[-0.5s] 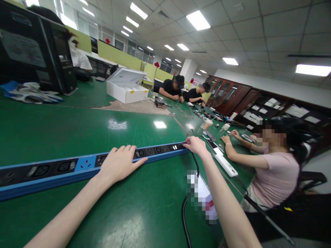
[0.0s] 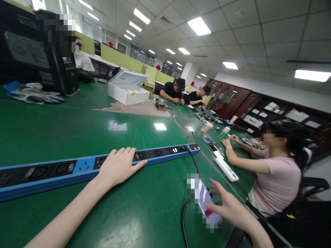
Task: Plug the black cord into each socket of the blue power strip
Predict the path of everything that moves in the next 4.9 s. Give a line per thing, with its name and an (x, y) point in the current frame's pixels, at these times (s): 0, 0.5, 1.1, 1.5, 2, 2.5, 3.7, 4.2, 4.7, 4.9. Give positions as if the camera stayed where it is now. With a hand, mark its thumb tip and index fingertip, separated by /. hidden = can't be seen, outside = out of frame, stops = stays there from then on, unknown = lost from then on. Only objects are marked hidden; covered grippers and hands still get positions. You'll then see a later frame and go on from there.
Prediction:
black power cord with plug: (187, 148) (187, 148) (188, 147) (186, 146) (199, 132) (193, 144) (190, 144) stops
smartphone with lit screen: (205, 200) (205, 193) (206, 191) (206, 191) (206, 191) (206, 191) (206, 191) (206, 191) (210, 191) (212, 192)
right hand: (210, 202)/(210, 179) (205, 202)/(211, 177) (191, 149)/(192, 147) (184, 147)/(188, 146) (199, 131)/(200, 132) (194, 144)/(195, 144) (189, 145)/(191, 144) (204, 158)/(204, 151) (212, 203)/(214, 180) (217, 206)/(219, 182)

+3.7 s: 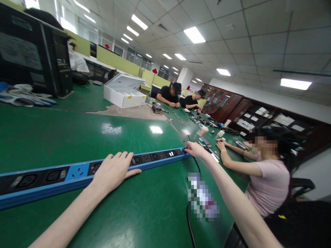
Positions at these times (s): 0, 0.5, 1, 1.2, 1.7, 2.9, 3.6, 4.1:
black power cord with plug: (187, 148) (187, 149) (187, 149) (187, 149) (187, 149) (186, 148) (185, 147) (196, 141)
smartphone with lit screen: (203, 196) (203, 196) (206, 196) (209, 197) (211, 203) stops
right hand: (186, 150)/(188, 149) (200, 163)/(200, 156) (209, 209)/(210, 184) (214, 212)/(215, 186) (210, 177)/(209, 166) (183, 149)/(185, 149) (186, 145)/(188, 146) (195, 140)/(194, 139)

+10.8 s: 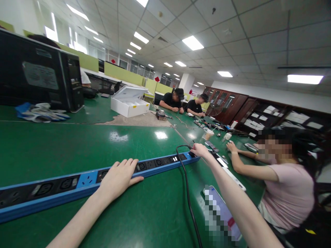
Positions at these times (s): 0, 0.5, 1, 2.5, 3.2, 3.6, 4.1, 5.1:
black power cord with plug: (191, 149) (191, 148) (200, 147) (196, 148) stops
right hand: (191, 151)/(194, 151) (191, 150)/(194, 151) (201, 148)/(202, 147) (196, 148)/(199, 149) (197, 152)/(198, 149) (197, 152)/(198, 151) unknown

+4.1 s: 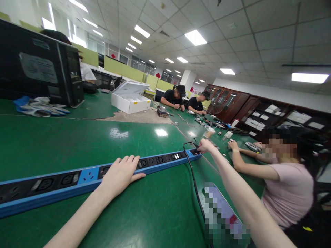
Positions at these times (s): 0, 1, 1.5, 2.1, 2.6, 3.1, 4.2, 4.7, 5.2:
black power cord with plug: (198, 148) (199, 148) (198, 148) (201, 139) (163, 148) (107, 172) hidden hidden hidden
left hand: (145, 172)/(141, 158) (146, 173)/(141, 159) (145, 173)/(140, 159) (145, 173)/(141, 160) (157, 162)/(161, 155) (118, 191)/(114, 196) unknown

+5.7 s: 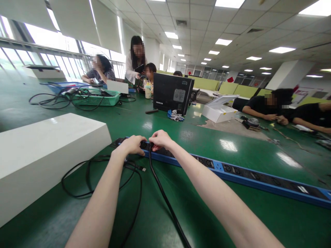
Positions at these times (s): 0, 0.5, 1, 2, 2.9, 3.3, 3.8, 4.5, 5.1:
black power cord with plug: (151, 144) (155, 143) (152, 144) (153, 144) (150, 146) (148, 145) (146, 145) stops
right hand: (149, 141)/(150, 143) (152, 142)/(153, 143) (150, 141)/(150, 143) (151, 143)/(152, 146) (147, 143)/(150, 147) (146, 141)/(149, 143) (146, 143)/(147, 144) (145, 144)/(148, 146) (153, 148)/(149, 147)

